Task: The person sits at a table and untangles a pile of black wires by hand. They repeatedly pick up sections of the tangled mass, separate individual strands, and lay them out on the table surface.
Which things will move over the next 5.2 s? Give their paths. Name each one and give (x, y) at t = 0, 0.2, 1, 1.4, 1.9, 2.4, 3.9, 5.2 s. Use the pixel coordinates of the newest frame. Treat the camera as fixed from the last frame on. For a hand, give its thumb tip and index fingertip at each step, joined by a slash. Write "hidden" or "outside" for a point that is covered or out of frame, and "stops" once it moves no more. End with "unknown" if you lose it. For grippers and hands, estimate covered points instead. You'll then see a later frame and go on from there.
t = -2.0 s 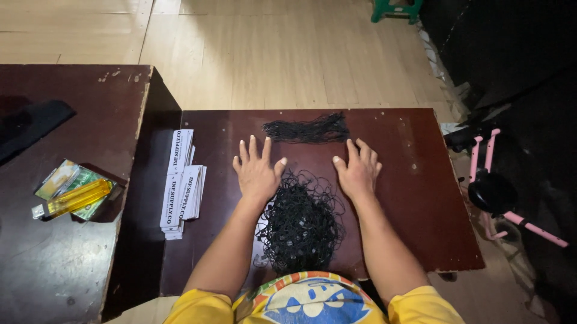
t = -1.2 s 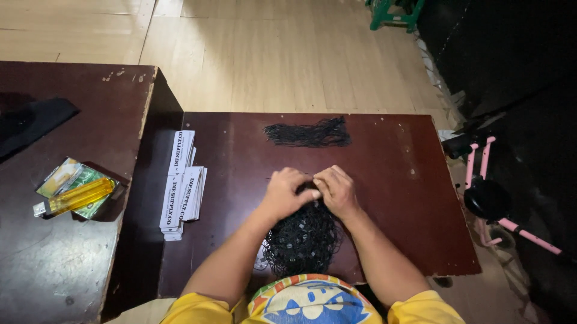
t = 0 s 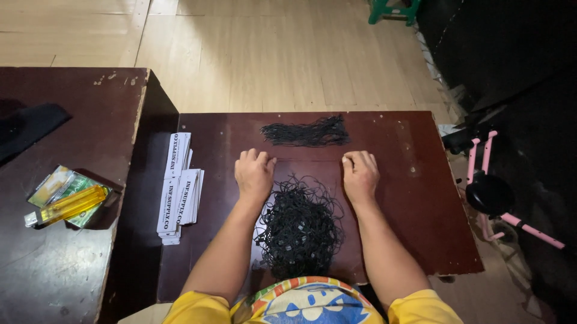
thin black wire strand: hidden hidden hidden hidden hidden (310, 182) (305, 160) hidden
left hand: (275, 162)/(267, 162) (262, 160)/(263, 156) (284, 168)/(270, 149) (287, 166)/(269, 147) (283, 166)/(265, 143) (311, 184)/(310, 162) (255, 162)/(259, 157) (285, 167)/(266, 143)
right hand: (345, 158)/(345, 158) (355, 158)/(353, 155) (339, 164)/(347, 150) (334, 164)/(347, 147) (320, 179)/(320, 175) (312, 181)/(315, 184) (351, 162)/(345, 156) (338, 162)/(344, 147)

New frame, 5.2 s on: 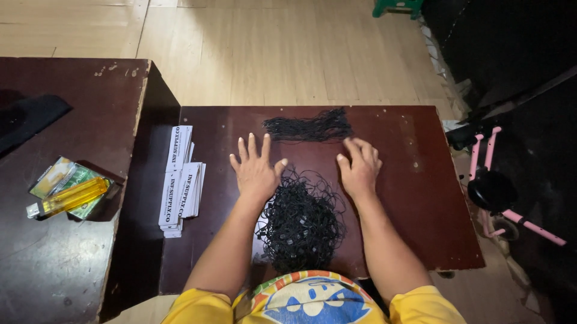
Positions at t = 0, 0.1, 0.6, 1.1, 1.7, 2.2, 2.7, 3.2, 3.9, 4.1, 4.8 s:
thin black wire strand: hidden hidden hidden hidden (323, 174) (330, 175) (335, 177) (308, 157) (314, 156) (313, 155) hidden
left hand: (286, 161)/(267, 137) (280, 161)/(263, 136) (276, 162)/(267, 140) (275, 162)/(268, 143) (316, 192)/(315, 191) (322, 201)/(327, 195) (314, 212)/(315, 211) (273, 156)/(265, 157) (278, 168)/(282, 163) (277, 167)/(279, 159) (287, 163)/(271, 144)
right hand: (339, 157)/(346, 141) (327, 166)/(324, 161) (306, 183)/(309, 182) (305, 187)/(302, 181) (332, 162)/(334, 163) (341, 156)/(343, 160) (366, 149)/(364, 153) (347, 153)/(348, 152) (358, 160)/(349, 156) (354, 161)/(347, 157) (335, 159)/(347, 140)

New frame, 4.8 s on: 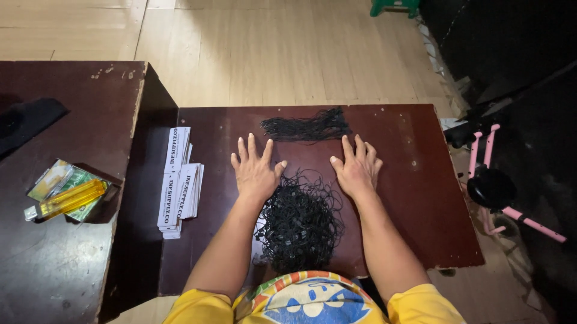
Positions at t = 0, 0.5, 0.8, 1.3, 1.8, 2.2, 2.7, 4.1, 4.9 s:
left hand: (285, 163)/(269, 144) (289, 164)/(269, 133) (293, 156)/(283, 115) (294, 146)/(283, 118) (284, 136)/(278, 118) (282, 135)/(275, 123) (276, 127)/(272, 114) (312, 189)/(313, 173) (313, 193)/(309, 167)
right hand: (333, 159)/(345, 139) (331, 156)/(351, 127) (326, 151)/(333, 107) (324, 145)/(327, 112) (313, 142)/(314, 109) (321, 138)/(323, 117) (350, 120)/(344, 108) (309, 181)/(317, 181) (316, 171)/(315, 171)

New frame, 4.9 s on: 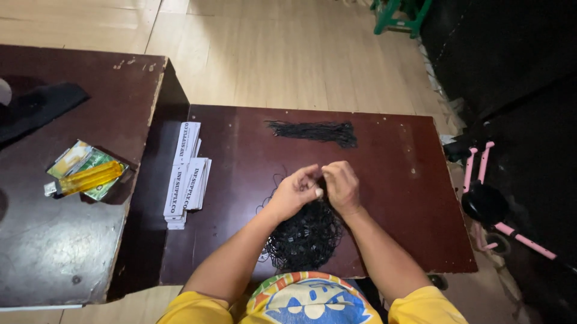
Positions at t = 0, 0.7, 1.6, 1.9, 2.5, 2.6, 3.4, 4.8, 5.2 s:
left hand: (319, 192)/(316, 167) (314, 185)/(314, 182) (293, 175)/(294, 175) (290, 175)/(289, 176) stops
right hand: (324, 171)/(323, 170) (332, 177)/(333, 175) (344, 174)/(343, 173) (343, 173)/(343, 171) (341, 174)/(340, 171) (340, 174)/(340, 171) (342, 175)/(341, 171) stops

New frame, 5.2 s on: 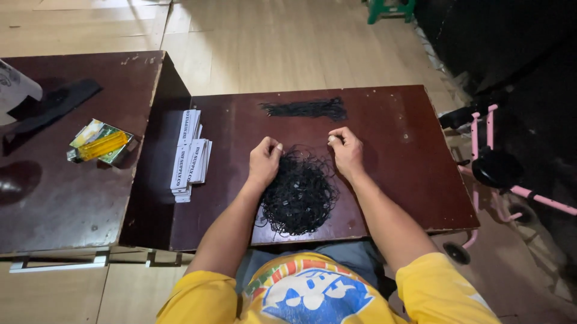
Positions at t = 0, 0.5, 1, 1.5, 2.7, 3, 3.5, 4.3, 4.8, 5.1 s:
thin black wire strand: (306, 145) (303, 144) (306, 146) (305, 145) (305, 133) (302, 128) (297, 124) (301, 122) stops
left hand: (279, 146)/(280, 147) (277, 144)/(279, 147) (282, 153)/(280, 154) (280, 152)/(277, 153) (284, 150)/(285, 151) (271, 134)/(265, 133) (251, 125)/(254, 119) (280, 140)/(281, 132) (279, 141)/(277, 131) (283, 143)/(284, 130)
right hand: (333, 138)/(330, 134) (332, 137)/(330, 133) (330, 138)/(328, 132) (331, 138)/(329, 133) (333, 129)/(333, 126) (336, 131)/(336, 126) (346, 127)/(344, 122) (340, 130)/(337, 126) (332, 134)/(334, 123) (342, 130)/(340, 126)

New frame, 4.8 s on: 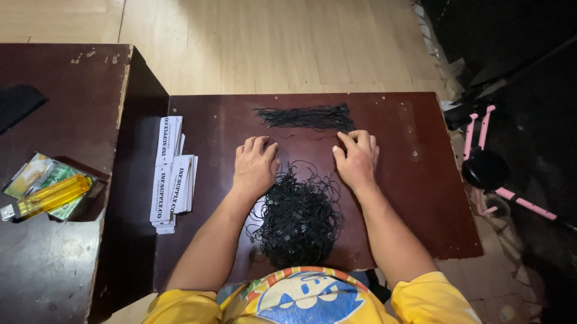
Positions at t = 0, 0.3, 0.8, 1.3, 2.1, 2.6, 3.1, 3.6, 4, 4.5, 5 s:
thin black wire strand: hidden hidden hidden hidden hidden (322, 168) (321, 174) (320, 169) (320, 174) (320, 176) (311, 160)
left hand: (277, 159)/(276, 147) (282, 162)/(284, 147) (280, 158)/(284, 145) (302, 227)/(301, 191) (313, 193)/(306, 161) (321, 194)/(320, 167) (320, 189)/(322, 182) (305, 177)/(309, 173) (306, 186)/(310, 182) (323, 191)/(319, 157) (281, 153)/(287, 158)
right hand: (336, 149)/(339, 137) (348, 146)/(346, 142) (341, 148)/(343, 137) (320, 191)/(318, 180) (325, 178)/(319, 172) (325, 166)/(325, 166) (326, 162)/(327, 158) (333, 162)/(333, 158) (335, 161)/(334, 156) (322, 167)/(323, 165) (354, 144)/(353, 140)

